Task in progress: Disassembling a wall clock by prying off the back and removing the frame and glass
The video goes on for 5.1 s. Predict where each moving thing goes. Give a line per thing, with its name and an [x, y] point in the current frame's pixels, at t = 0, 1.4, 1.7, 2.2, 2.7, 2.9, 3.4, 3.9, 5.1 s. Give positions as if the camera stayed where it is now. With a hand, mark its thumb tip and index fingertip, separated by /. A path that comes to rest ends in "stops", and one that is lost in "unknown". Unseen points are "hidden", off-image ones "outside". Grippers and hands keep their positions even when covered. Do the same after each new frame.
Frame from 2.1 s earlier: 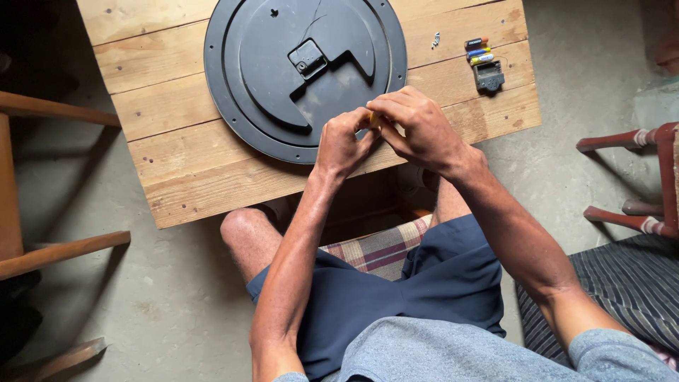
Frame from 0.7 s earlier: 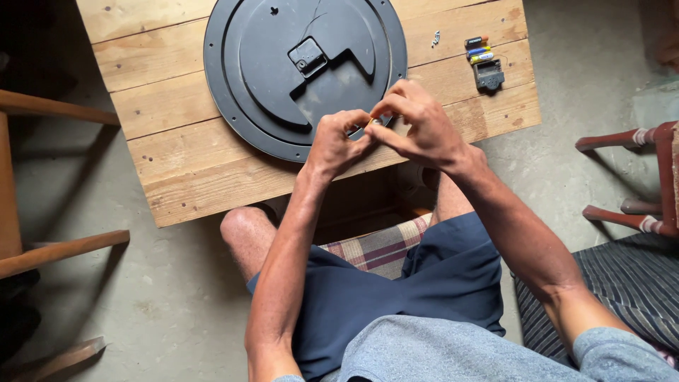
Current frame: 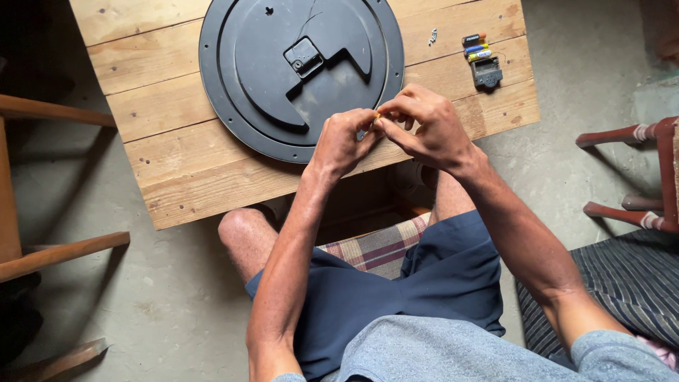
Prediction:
yellow screwdriver: [377, 118] [395, 126] [402, 127] [405, 129] [405, 129] [404, 130] [388, 121] [369, 128] [378, 121]
left hand: [376, 132]/[382, 123] [354, 148]/[359, 129] [352, 149]/[353, 133] [352, 150]/[353, 135] [352, 149]/[353, 135] [352, 149]/[353, 134] [352, 149]/[354, 134] [353, 149]/[354, 134] [376, 135]/[371, 92]
right hand: [380, 119]/[381, 115] [392, 130]/[388, 118] [404, 128]/[401, 115] [404, 128]/[407, 120] [403, 127]/[407, 119] [404, 128]/[407, 119] [388, 125]/[392, 108] [370, 130]/[349, 106] [370, 124]/[376, 101]

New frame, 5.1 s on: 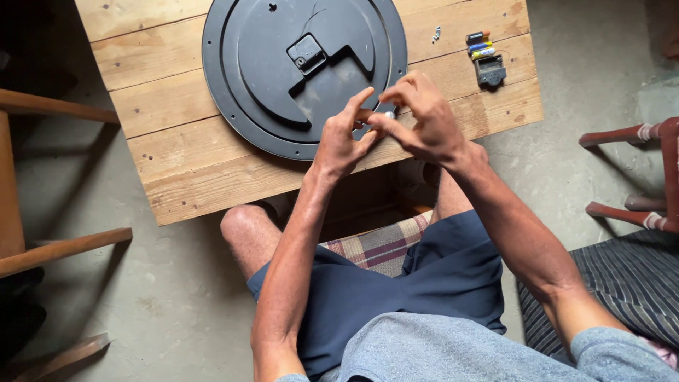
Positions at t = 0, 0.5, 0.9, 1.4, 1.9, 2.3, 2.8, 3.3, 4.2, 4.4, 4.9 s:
yellow screwdriver: [380, 118] [378, 120] [377, 118] [377, 116] [354, 116] [324, 126] [316, 124] stops
small silver screw: [366, 136] [366, 136] [366, 136] [366, 136] [366, 136] [366, 136] [365, 129] [395, 96] [445, 41] [441, 44] [439, 42]
left hand: [378, 132]/[373, 89] [380, 127]/[374, 81] [384, 130]/[380, 85] [379, 124]/[381, 86] [372, 125]/[366, 112] [339, 122]/[327, 120] [328, 117]/[319, 119] [323, 123]/[316, 125] stops
right hand: [372, 121]/[378, 98] [382, 119]/[365, 109] [374, 119]/[369, 110] [375, 119]/[373, 112] [398, 115]/[386, 101] [373, 140]/[370, 128] [365, 137]/[361, 125] [412, 93]/[409, 87] [447, 44]/[449, 36] [449, 50]/[445, 48] [448, 49]/[442, 46]

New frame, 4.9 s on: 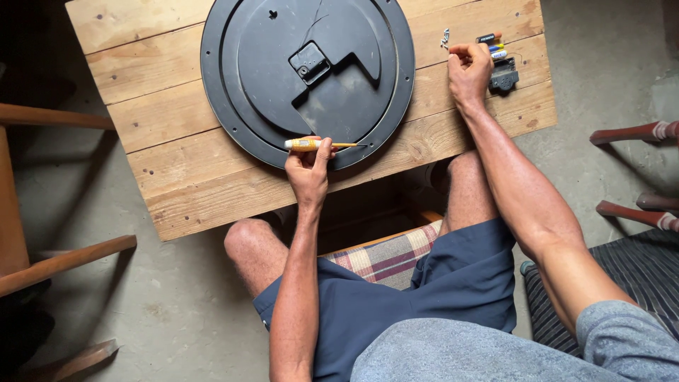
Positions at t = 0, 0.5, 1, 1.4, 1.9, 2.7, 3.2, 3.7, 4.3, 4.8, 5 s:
round black wall clock with white dial: [308, 64] [308, 64] [308, 64] [308, 64] [308, 64] [310, 69] [326, 72] [328, 71] [330, 83] stops
yellow screwdriver: [319, 144] [319, 145] [319, 145] [320, 144] [338, 150] [424, 123] [442, 111] [444, 108] [358, 146] [352, 142] [349, 143]
left hand: [327, 140]/[320, 141] [327, 141]/[320, 140] [327, 140]/[320, 139] [330, 139]/[322, 138] [350, 148]/[336, 138] [250, 148]/[216, 141] [267, 159]/[271, 163] [267, 160]/[263, 153] [269, 171]/[261, 167] [250, 151]/[248, 145] [248, 151]/[246, 144]
right hand: [456, 55]/[450, 51] [454, 55]/[448, 50] [451, 54]/[443, 45] [434, 90]/[425, 79] [373, 155]/[358, 161] [400, 120]/[406, 118] [422, 108]/[426, 98] [426, 104]/[429, 95] [346, 156]/[346, 138] [339, 153]/[340, 137] [336, 155]/[337, 138]

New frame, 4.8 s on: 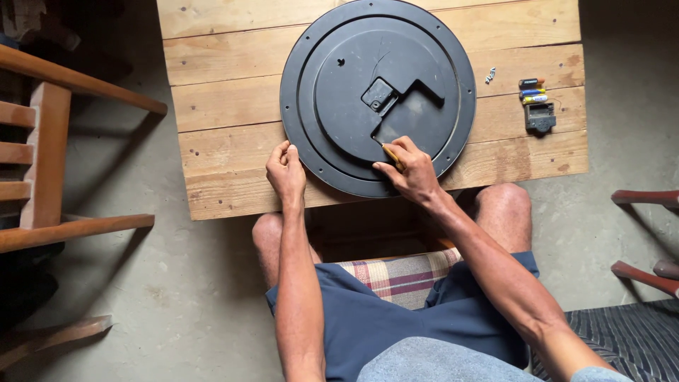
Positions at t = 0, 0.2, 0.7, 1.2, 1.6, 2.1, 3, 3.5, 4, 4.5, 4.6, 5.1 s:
round black wall clock with white dial: [378, 98] [377, 99] [377, 102] [376, 102] [377, 103] [377, 104] [374, 103] [375, 106] [373, 92] [436, 54] [447, 49] [413, 87]
copper-colored clock frame ring: hidden hidden hidden hidden hidden hidden hidden hidden hidden [446, 61] [464, 55] [425, 84]
yellow screwdriver: [392, 155] [389, 156] [387, 158] [383, 158] [382, 157] [370, 183] [374, 166] [368, 162] [382, 133] hidden hidden hidden
left hand: [290, 150]/[289, 144] [288, 149]/[288, 143] [289, 146]/[290, 142] [288, 146]/[287, 143] [295, 147]/[290, 146] [297, 147]/[294, 148] [293, 144]/[293, 145] [295, 149]/[296, 153] [271, 127]/[288, 128] [337, 113]/[335, 105] [339, 112]/[336, 103] [339, 120]/[321, 102]
right hand: [377, 163]/[380, 148] [374, 165]/[378, 149] [373, 168]/[379, 152] [372, 168]/[376, 152] [372, 170]/[377, 153] [364, 206]/[370, 171] [363, 188]/[376, 148] [355, 213]/[371, 141] [379, 195]/[380, 120] [496, 99]/[494, 37] [511, 108]/[558, 71] [535, 101]/[519, 75]

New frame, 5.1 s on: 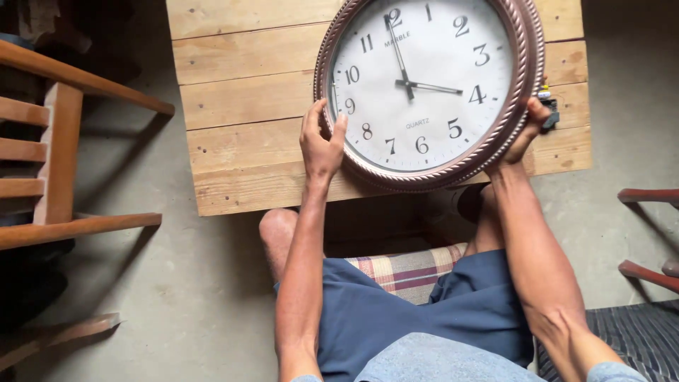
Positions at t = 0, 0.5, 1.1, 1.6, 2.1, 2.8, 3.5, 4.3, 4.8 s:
round black wall clock with white dial: [416, 84] [400, 96] [397, 96] [399, 95] [395, 98] [398, 100] [399, 101] [400, 108] [380, 111]
copper-colored clock frame ring: [428, 81] [402, 95] [397, 98] [398, 98] [404, 96] [401, 62] [333, 79] [268, 83] [288, 82]
yellow screwdriver: hidden hidden hidden hidden hidden hidden [484, 139] [492, 137] [472, 147]
left hand: [343, 117]/[325, 99] [467, 197]/[457, 153] [439, 188]/[446, 157] [444, 186]/[445, 156] [450, 183]/[448, 150] [444, 148]/[432, 107] [386, 159]/[374, 125] [335, 154]/[321, 125] [352, 157]/[341, 130]
right hand: [537, 96]/[520, 71] [499, 112]/[476, 90] [489, 123]/[465, 103] [506, 115]/[463, 96] [502, 118]/[472, 104] [499, 115]/[465, 101] [466, 123]/[473, 124] [465, 138]/[477, 144] [446, 149]/[464, 160]

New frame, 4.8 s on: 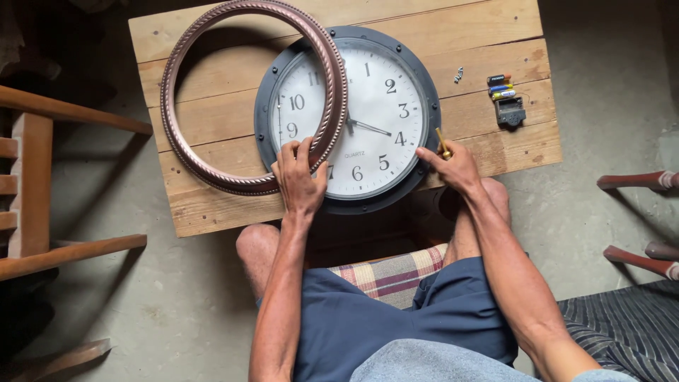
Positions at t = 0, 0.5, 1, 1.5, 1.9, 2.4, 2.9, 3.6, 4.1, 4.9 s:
round black wall clock with white dial: [348, 120] [361, 116] [344, 119] [344, 119] [344, 119] [345, 118] [325, 116] [309, 119] [307, 120] [300, 122]
copper-colored clock frame ring: [255, 98] [228, 105] [257, 72] [418, 41] [457, 40] [526, 59] [516, 71] [480, 72] [472, 72] [469, 76]
yellow screwdriver: [443, 147] [457, 140] [447, 148] [499, 136] [515, 130] [564, 145] [559, 142] [539, 131] [532, 131] [528, 149]
left hand: [326, 166]/[311, 140] [303, 174]/[283, 147] [327, 162]/[317, 135] [411, 157]/[428, 143] [439, 142]/[455, 136] [422, 183]/[428, 142] [383, 186]/[398, 153] [343, 198]/[372, 167] [350, 204]/[372, 168] [354, 199]/[349, 171]
right hand: [418, 152]/[437, 161] [436, 135]/[445, 141] [428, 139]/[433, 143] [480, 118]/[500, 112] [489, 112]/[519, 118] [543, 135]/[566, 142] [539, 133]/[561, 142] [516, 125]/[540, 131] [507, 127]/[533, 132] [513, 143]/[508, 137]

